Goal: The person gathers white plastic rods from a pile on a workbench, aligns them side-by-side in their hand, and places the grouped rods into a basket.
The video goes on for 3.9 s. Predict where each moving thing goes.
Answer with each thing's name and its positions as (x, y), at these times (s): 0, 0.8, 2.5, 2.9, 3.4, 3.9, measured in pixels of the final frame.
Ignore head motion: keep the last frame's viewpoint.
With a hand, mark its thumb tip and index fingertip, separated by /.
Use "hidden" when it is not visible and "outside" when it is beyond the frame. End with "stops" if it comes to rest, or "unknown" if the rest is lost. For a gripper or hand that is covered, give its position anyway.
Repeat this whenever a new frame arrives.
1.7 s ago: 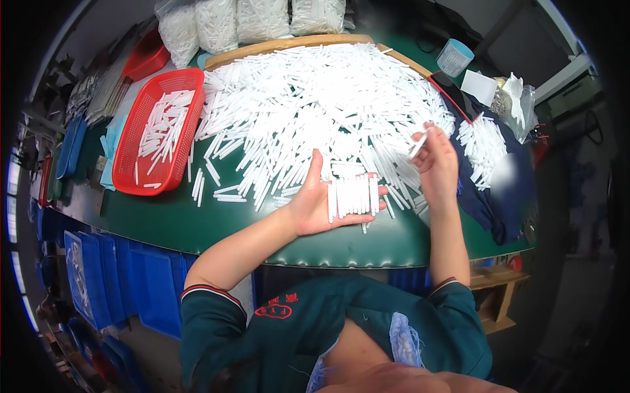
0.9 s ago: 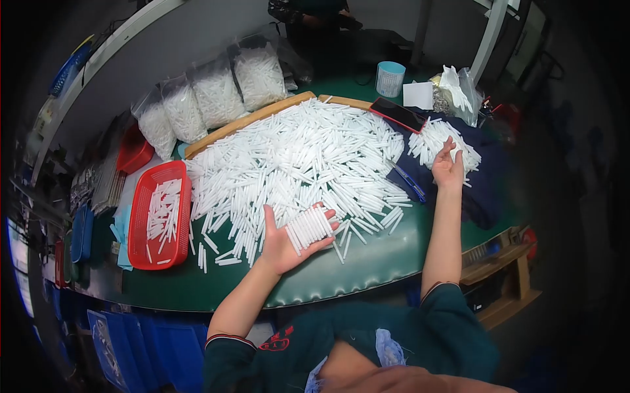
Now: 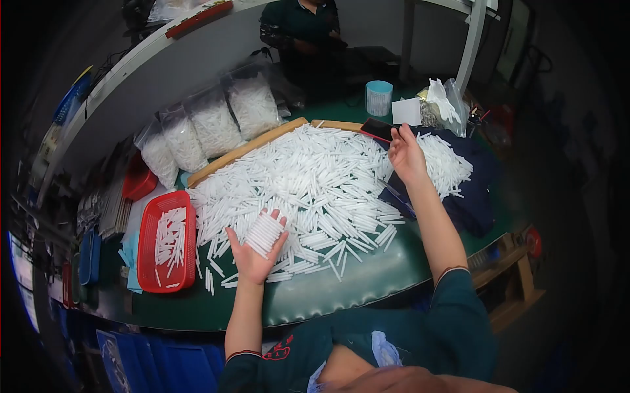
right hand: (403, 129)/(404, 122) (396, 96)/(399, 90) (338, 226)/(324, 215) stops

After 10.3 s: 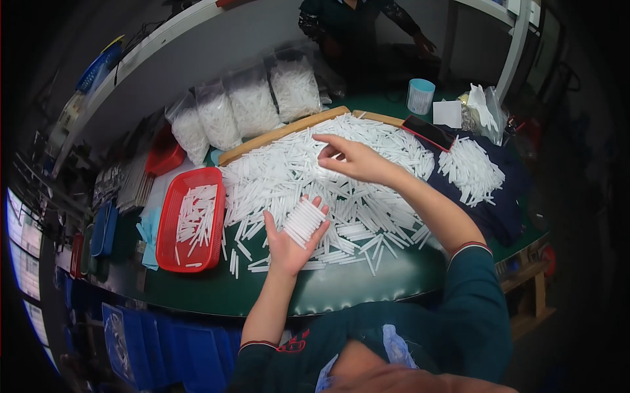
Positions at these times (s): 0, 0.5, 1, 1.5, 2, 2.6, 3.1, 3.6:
right hand: (323, 162)/(316, 135) (360, 224)/(360, 200) (355, 233)/(350, 210) stops

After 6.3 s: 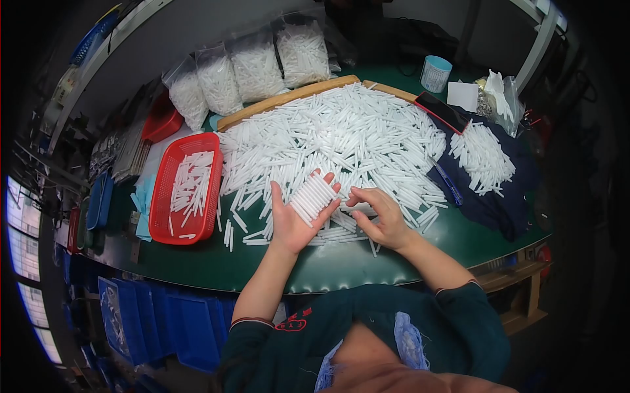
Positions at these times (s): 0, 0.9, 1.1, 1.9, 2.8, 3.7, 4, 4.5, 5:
row of white plastic rods: (313, 197) (338, 224) (333, 220) (327, 204) (341, 225) (340, 218) (341, 219) (343, 221) (346, 224)
left hand: (269, 181)/(316, 170) (307, 190)/(352, 195) (301, 186)/(350, 191) (285, 178)/(339, 179) (311, 187)/(360, 199) (293, 184)/(357, 194) unknown

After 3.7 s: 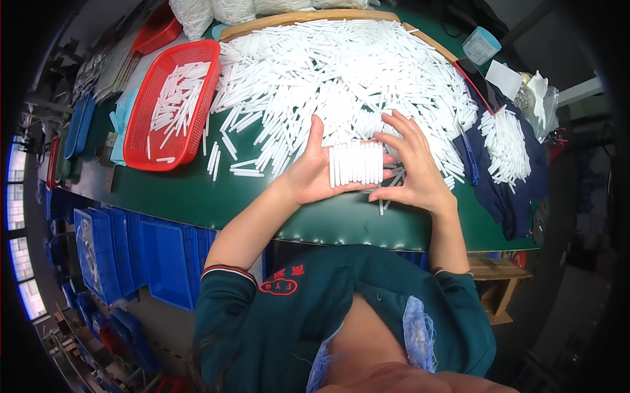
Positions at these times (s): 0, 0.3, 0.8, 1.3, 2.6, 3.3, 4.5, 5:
right hand: (372, 192)/(378, 134) (370, 189)/(375, 140) (365, 192)/(370, 142) (363, 191)/(365, 146) (414, 147)/(440, 97) (353, 193)/(358, 144) (376, 186)/(390, 130) (375, 184)/(381, 138)

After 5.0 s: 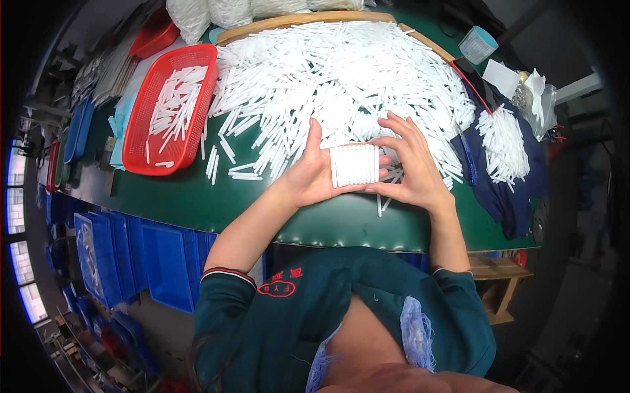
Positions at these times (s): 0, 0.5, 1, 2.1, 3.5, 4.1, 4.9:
row of white plastic rods: (354, 166) (354, 165) (353, 163) (368, 175) (357, 165) (355, 164) (350, 160)
few white plastic rods: hidden hidden hidden hidden hidden (374, 162) (509, 137)
left hand: (306, 114)/(377, 146) (306, 114)/(376, 144) (303, 113)/(376, 144) (326, 123)/(381, 153) (304, 114)/(377, 144) stops
right hand: (372, 186)/(378, 140) (370, 191)/(378, 136) (372, 187)/(385, 129) (355, 190)/(357, 148) (366, 189)/(369, 139) (373, 185)/(379, 134) (495, 126)/(523, 128)

